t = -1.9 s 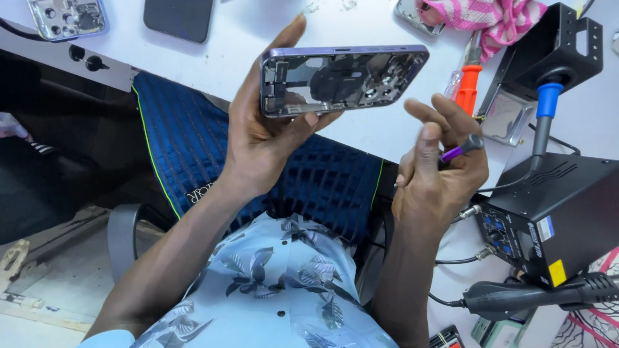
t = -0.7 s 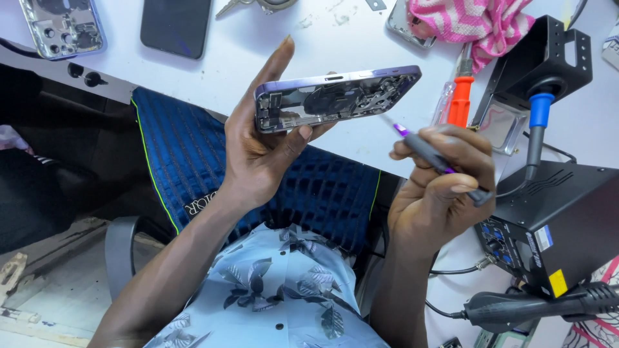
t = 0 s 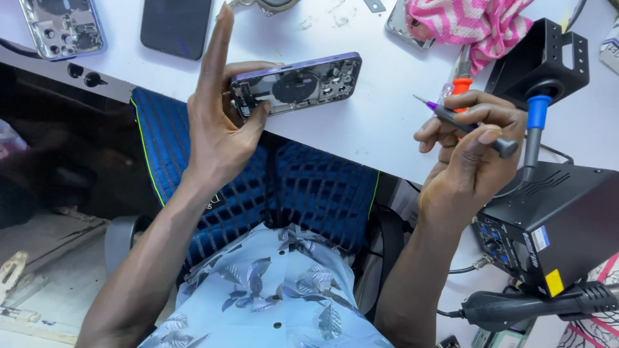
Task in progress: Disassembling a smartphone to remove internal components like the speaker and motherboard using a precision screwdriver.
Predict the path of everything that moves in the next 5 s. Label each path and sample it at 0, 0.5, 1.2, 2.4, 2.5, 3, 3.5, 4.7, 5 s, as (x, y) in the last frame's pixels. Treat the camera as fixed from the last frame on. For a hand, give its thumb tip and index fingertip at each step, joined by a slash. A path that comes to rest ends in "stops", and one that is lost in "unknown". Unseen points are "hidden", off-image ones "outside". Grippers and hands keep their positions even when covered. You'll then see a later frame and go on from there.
purple phone housing: (296, 85) (268, 72) (263, 72) (284, 75) (285, 75) (284, 76) (293, 74) (316, 77) (317, 77)
purple and black precision screwdriver: (464, 124) (474, 69) hidden outside outside outside (447, 9) (378, 97) (377, 98)
left hand: (265, 94)/(219, 31) (239, 86)/(217, 47) (240, 89)/(230, 38) (256, 89)/(260, 36) (257, 90)/(261, 35) (256, 91)/(260, 35) (263, 87)/(269, 34) (272, 102)/(301, 97) (273, 101)/(303, 99)
right hand: (491, 133)/(465, 123) (494, 58)/(522, 48) unknown

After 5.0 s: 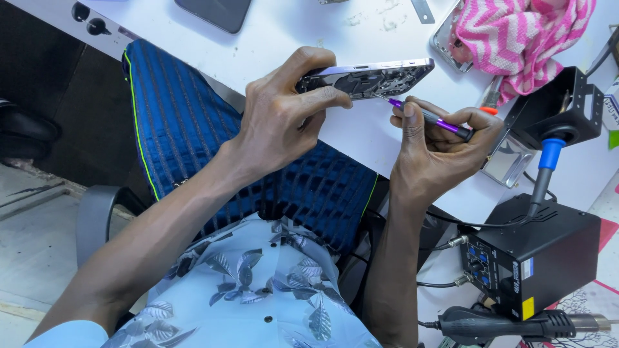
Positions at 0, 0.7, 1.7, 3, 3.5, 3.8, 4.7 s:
purple phone housing: (365, 80) (363, 81) (363, 82) (363, 83) (356, 89) (362, 101) (351, 104)
purple and black precision screwdriver: (427, 116) (420, 118) (420, 121) (419, 121) (486, 160) (530, 184) (490, 173)
left hand: (311, 96)/(346, 100) (311, 97)/(345, 101) (314, 95)/(345, 102) (312, 95)/(345, 102) (338, 88)/(350, 45) (358, 127)/(339, 52) (336, 126)/(337, 75)
right hand: (415, 102)/(449, 124) (412, 102)/(445, 125) (415, 101)/(445, 125) (418, 101)/(447, 126) (493, 139)/(510, 167) (509, 152)/(522, 180) (467, 156)/(483, 168)

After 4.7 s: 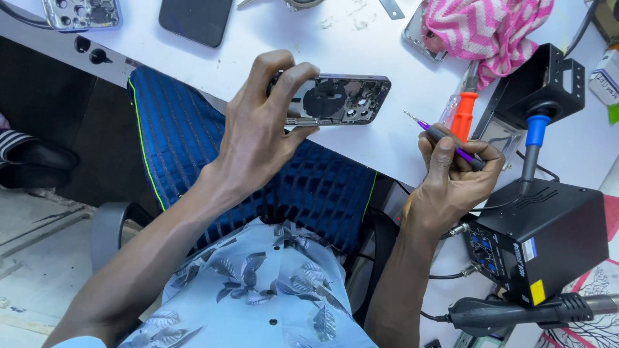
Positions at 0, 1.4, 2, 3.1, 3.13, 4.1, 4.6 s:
purple phone housing: (329, 100) (324, 97) (330, 100) (336, 105) (337, 105) (347, 108) (346, 107)
purple and black precision screwdriver: (445, 141) (393, 126) stops
clear tester screwdriver: (451, 108) (489, 113) (416, 157) (389, 155) (390, 155) (393, 152) (392, 159)
left hand: (320, 123)/(309, 72) (321, 125)/(309, 60) (325, 119)/(308, 72) (327, 125)/(319, 86) (327, 126)/(319, 87) (329, 129)/(336, 102) (331, 122)/(338, 86)
right hand: (447, 138)/(466, 148) (484, 117)/(491, 116) (406, 175)/(425, 141) (383, 153)/(408, 152) (383, 154)/(411, 152) (386, 150)/(409, 146) (386, 159)/(404, 158)

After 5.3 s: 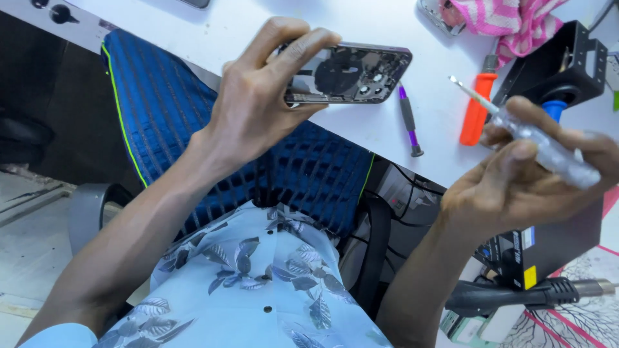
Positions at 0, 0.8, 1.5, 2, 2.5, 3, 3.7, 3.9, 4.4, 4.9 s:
purple phone housing: (343, 73) (324, 53) (332, 57) stops
purple and black precision screwdriver: (407, 114) (407, 114) (400, 139) (395, 149) (423, 162) (433, 159) (433, 160) (433, 160) (437, 161) (438, 161)
clear tester screwdriver: (527, 133) (476, 97) stops
left hand: (332, 92)/(326, 34) (328, 84)/(299, 10) (375, 101)/(348, 49) (379, 106)/(352, 47) (377, 107)/(350, 44) (386, 123)/(361, 55) (387, 124)/(364, 54) (387, 125)/(365, 59) (390, 127)/(370, 61) (394, 134)/(377, 55)
right hand: (519, 135)/(562, 143) (408, 115)/(425, 106) (394, 138)/(413, 149) (388, 146)/(407, 157) (414, 163)/(436, 162) (437, 170)/(453, 159) (438, 170)/(454, 161) (437, 169)/(454, 160) (446, 173)/(454, 157) (448, 173)/(453, 156)

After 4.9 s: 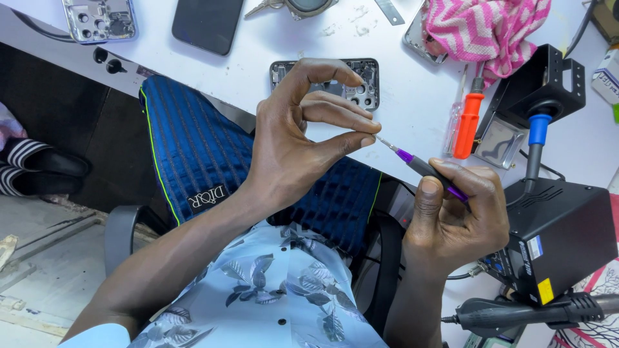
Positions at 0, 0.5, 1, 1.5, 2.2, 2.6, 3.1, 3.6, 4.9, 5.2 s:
purple phone housing: (325, 86) (325, 86) (329, 87) (345, 112) (344, 116) stops
purple and black precision screwdriver: (422, 167) (450, 164) (453, 163) (390, 135) (385, 131) (386, 130) (384, 129) (386, 125) (385, 116) (384, 114)
left hand: (375, 142)/(354, 81) (319, 119)/(297, 48) (312, 105)/(324, 51) (327, 105)/(359, 91) (335, 113)/(364, 99) (337, 114)/(366, 100) (339, 115)/(367, 101) (335, 114)/(364, 101) (329, 109)/(364, 100) (326, 109)/(363, 98)
right hand: (430, 176)/(437, 164) (457, 174)/(468, 165) (460, 171)/(475, 168) (401, 137)/(404, 135) (392, 126)/(393, 127) (390, 126)/(392, 127) (387, 127)/(390, 126) (381, 120)/(394, 118) (373, 111)/(398, 116) (377, 117)/(389, 101)

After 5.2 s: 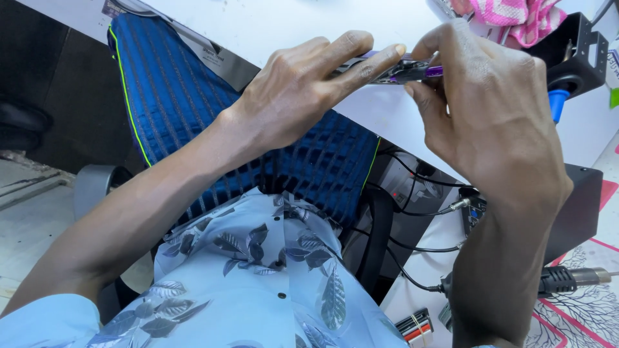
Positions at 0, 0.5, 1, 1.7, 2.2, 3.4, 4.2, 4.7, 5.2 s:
purple and black precision screwdriver: (414, 72) (415, 66) (419, 66) (410, 67) (408, 67) (411, 65) (414, 64) (414, 57) (417, 64)
left hand: (342, 65)/(394, 51) (336, 68)/(393, 49) (334, 66)/(392, 47) (333, 62)/(389, 45) (328, 61)/(390, 43) (328, 62)/(389, 40) (332, 61)/(388, 36) stops
right hand: (406, 76)/(423, 57) (401, 68)/(428, 54) (391, 66)/(441, 60) (419, 69)/(430, 43) (420, 66)/(429, 47) (402, 70)/(429, 40) (409, 75)/(432, 41) (387, 58)/(445, 65) (387, 63)/(454, 81)

